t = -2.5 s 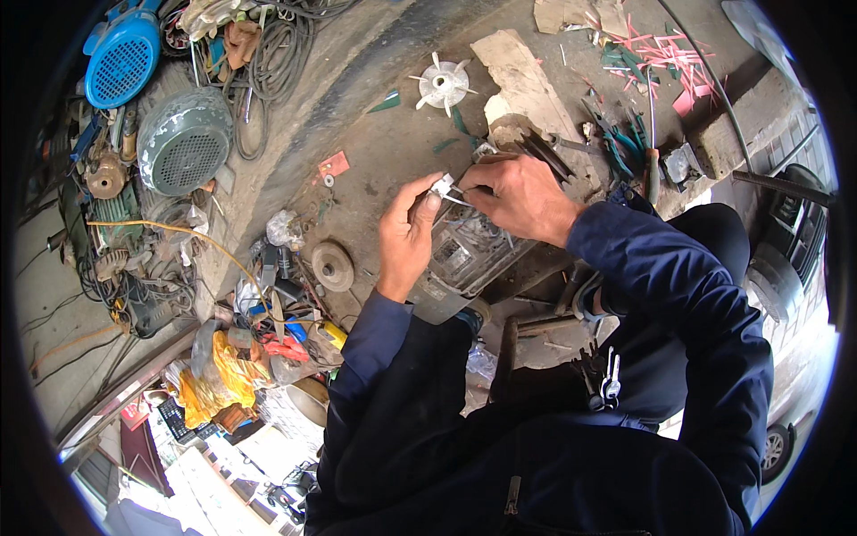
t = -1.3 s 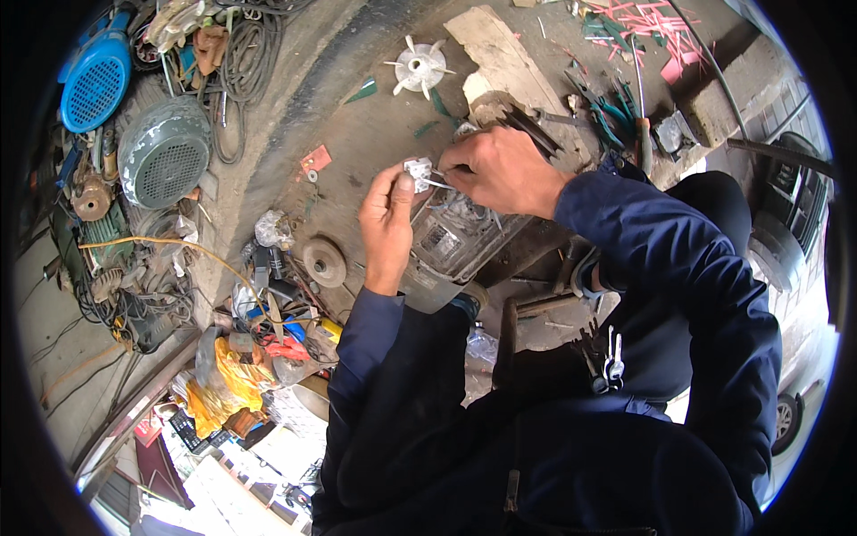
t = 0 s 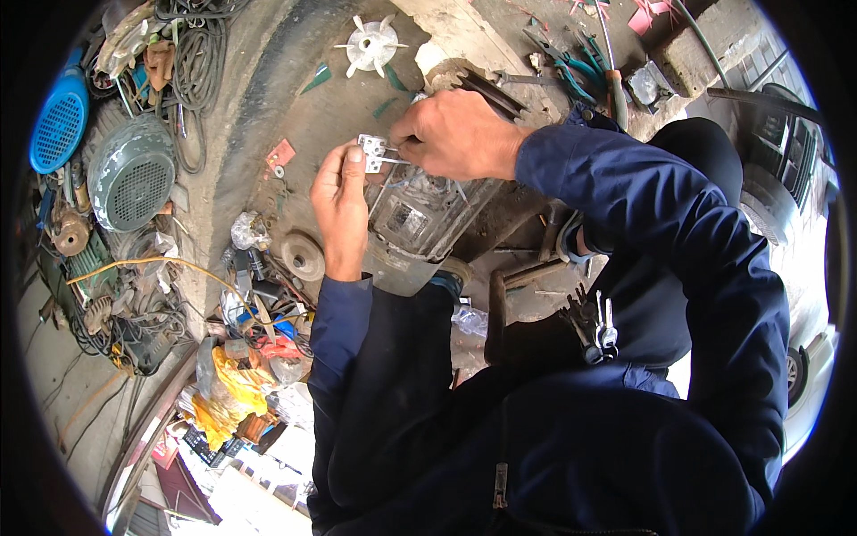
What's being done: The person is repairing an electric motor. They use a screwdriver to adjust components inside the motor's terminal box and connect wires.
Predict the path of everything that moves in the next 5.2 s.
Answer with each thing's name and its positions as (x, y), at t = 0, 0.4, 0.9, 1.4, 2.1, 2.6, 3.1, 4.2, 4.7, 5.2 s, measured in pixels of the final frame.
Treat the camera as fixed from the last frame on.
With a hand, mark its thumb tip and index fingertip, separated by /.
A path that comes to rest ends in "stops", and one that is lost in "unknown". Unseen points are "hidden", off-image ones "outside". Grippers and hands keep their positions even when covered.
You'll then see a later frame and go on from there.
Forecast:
small white terminal block: (371, 151) (370, 151) (374, 155) (375, 155) (378, 153) (378, 151) (377, 150) (384, 157) (397, 153) (403, 153)
long screwdriver with orange and black handle: (612, 70) (612, 70) (612, 70) (612, 70) (612, 70) (612, 70) (612, 70) (612, 70) (611, 65) (626, 13)
white motor lead wires: (394, 157) (394, 158) (397, 159) (398, 159) (400, 160) (402, 160) (402, 161) (406, 164) (422, 162) (422, 162)
left hand: (353, 151)/(366, 142) (355, 153)/(364, 142) (357, 153)/(368, 146) (362, 156)/(370, 143) (381, 162)/(371, 141) (378, 161)/(369, 141) (380, 162)/(371, 140) (394, 162)/(377, 146) (408, 154)/(389, 141) (414, 153)/(395, 146)
right hand: (413, 147)/(405, 150) (411, 149)/(403, 147) (414, 149)/(404, 149) (410, 144)/(409, 146) (411, 147)/(408, 145) (417, 145)/(411, 143) (418, 147)/(414, 148) (422, 156)/(418, 151) (603, 99)/(616, 80) (663, 32)/(662, 16)

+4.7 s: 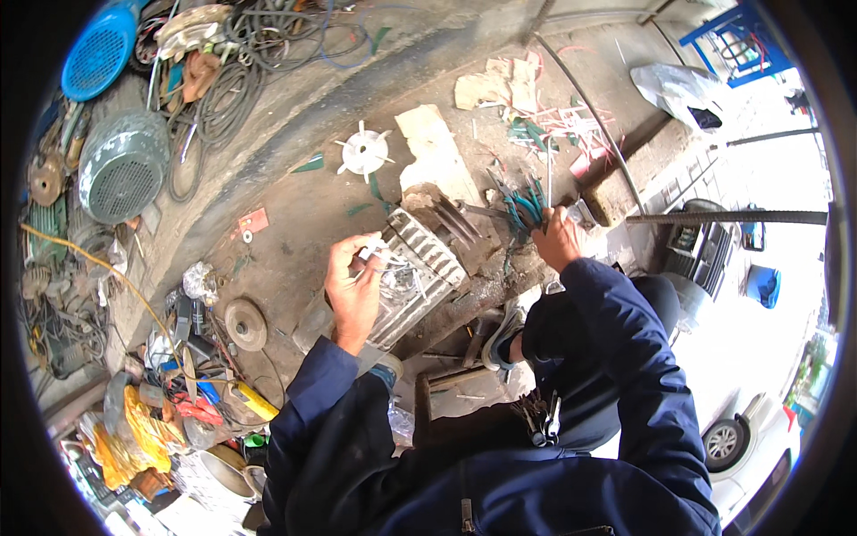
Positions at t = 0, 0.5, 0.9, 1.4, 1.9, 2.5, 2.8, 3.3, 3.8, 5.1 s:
long screwdriver with orange and black handle: (549, 201) (570, 161) (510, 159) (457, 170) (458, 172) (457, 171) (457, 173) (455, 174) (457, 176) (460, 180)
right hand: (537, 230)/(551, 214) (595, 177)/(598, 164) (569, 120)/(557, 121) (502, 112)/(495, 119) (502, 114)/(495, 122) (501, 112)/(494, 120) (503, 112)/(493, 120) (485, 123)/(489, 129) (483, 126)/(493, 130) (484, 139)/(495, 134)

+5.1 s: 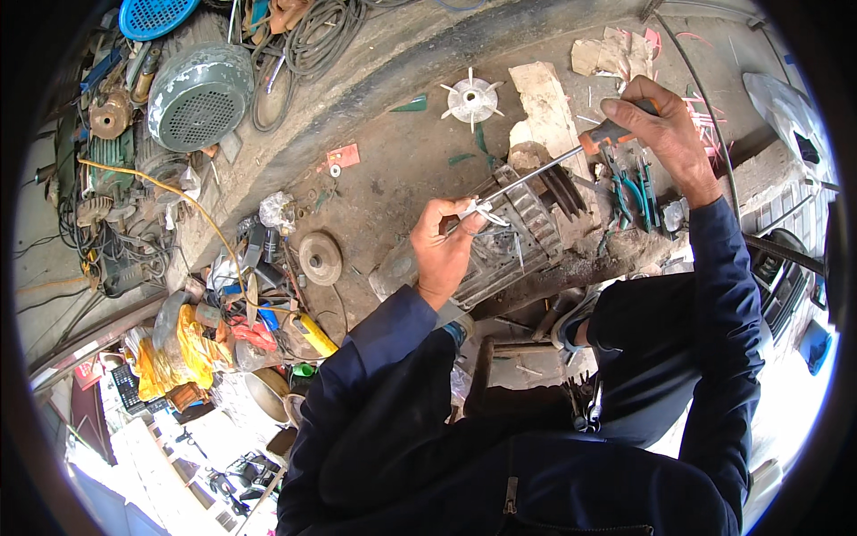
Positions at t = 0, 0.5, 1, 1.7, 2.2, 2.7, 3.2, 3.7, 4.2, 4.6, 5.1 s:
small white terminal block: (475, 209) (475, 210) (476, 210) (478, 207) (477, 202) (476, 198) stops
long screwdriver with orange and black handle: (578, 149) (579, 149) (580, 148) (597, 129) (544, 215) (523, 221) (522, 231) (523, 219) hidden hidden hidden
left hand: (481, 216)/(467, 209) (482, 217)/(466, 210) (483, 217)/(468, 211) (486, 216)/(473, 198) (479, 216)/(471, 195) (478, 213)/(468, 194) (475, 211)/(466, 194) (475, 210)/(467, 193) (472, 207)/(467, 195) stops
right hand: (609, 111)/(618, 108) (615, 110)/(623, 105) (616, 119)/(624, 110) (647, 86)/(644, 85) (520, 226)/(519, 213) (498, 220)/(508, 210) (504, 227)/(506, 218) (499, 222)/(503, 216) (500, 221)/(505, 219) (500, 226)/(505, 224) (494, 223)/(504, 221)

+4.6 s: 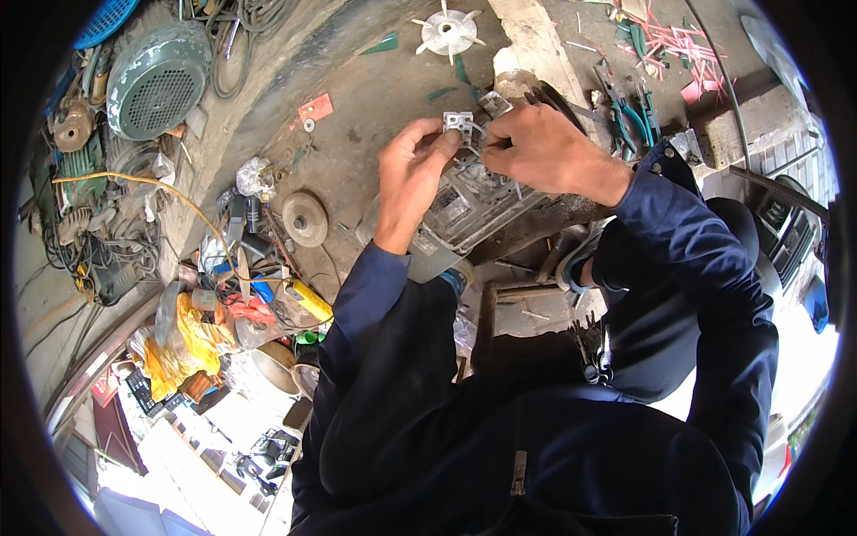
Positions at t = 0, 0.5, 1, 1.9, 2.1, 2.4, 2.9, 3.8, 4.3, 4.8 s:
small white terminal block: (458, 123) (460, 124) (459, 129) (456, 149) (454, 151) (453, 159) (456, 161) (457, 162) (477, 159) (490, 134)
long screwdriver with orange and black handle: hidden hidden hidden hidden (638, 54) (643, 47) (573, 79) (570, 82) (612, 98) hidden
white motor lead wires: (475, 142) (475, 142) (477, 148) (494, 161) (494, 161) (494, 161) (494, 161) (494, 161) hidden hidden
left hand: (454, 135)/(453, 125) (457, 135)/(454, 125) (458, 143)/(454, 129) (477, 172)/(458, 132) (478, 171)/(454, 137) (475, 172)/(451, 146) (469, 169)/(454, 146) (474, 167)/(455, 148) (488, 169)/(473, 146) (507, 153)/(490, 132)
right hand: (491, 158)/(497, 156) (484, 155)/(496, 152) (492, 165)/(501, 158) (562, 28)/(576, 46) unknown

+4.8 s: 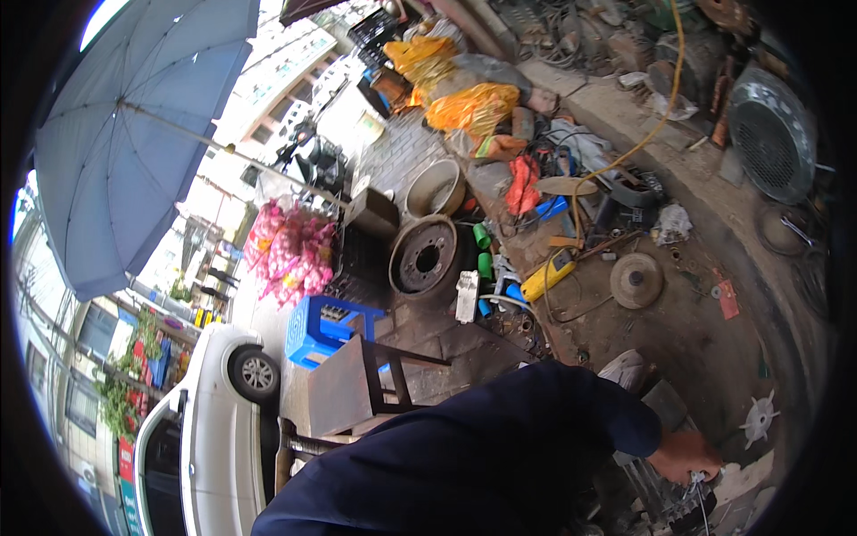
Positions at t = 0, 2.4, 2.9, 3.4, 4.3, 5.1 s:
small white terminal block: (699, 476) hidden hidden hidden (703, 462) (705, 458)
left hand: (684, 487)/(701, 477) (711, 485)/(726, 484) (711, 485)/(726, 485) (700, 485)/(703, 481) (695, 465)/(708, 455) (697, 462)/(708, 452)

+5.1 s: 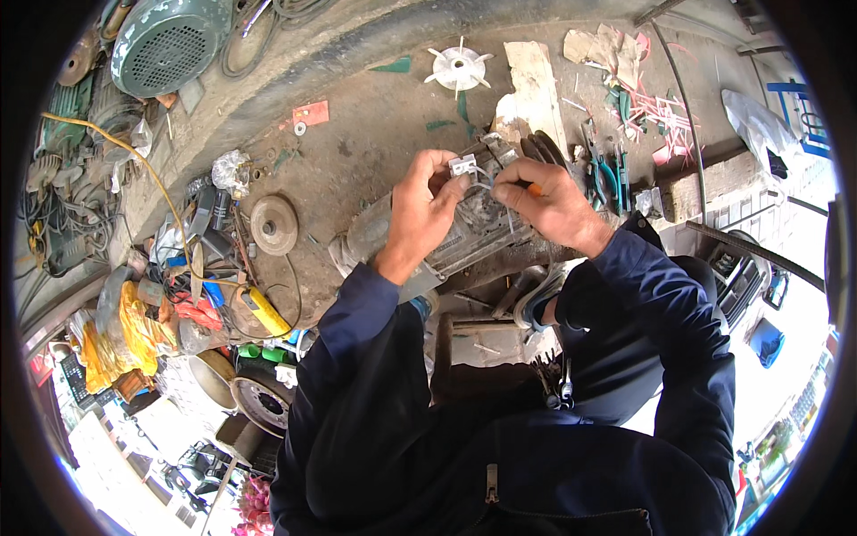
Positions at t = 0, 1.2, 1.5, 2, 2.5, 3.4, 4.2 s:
long screwdriver with orange and black handle: (533, 189) hidden hidden hidden hidden (515, 180) hidden

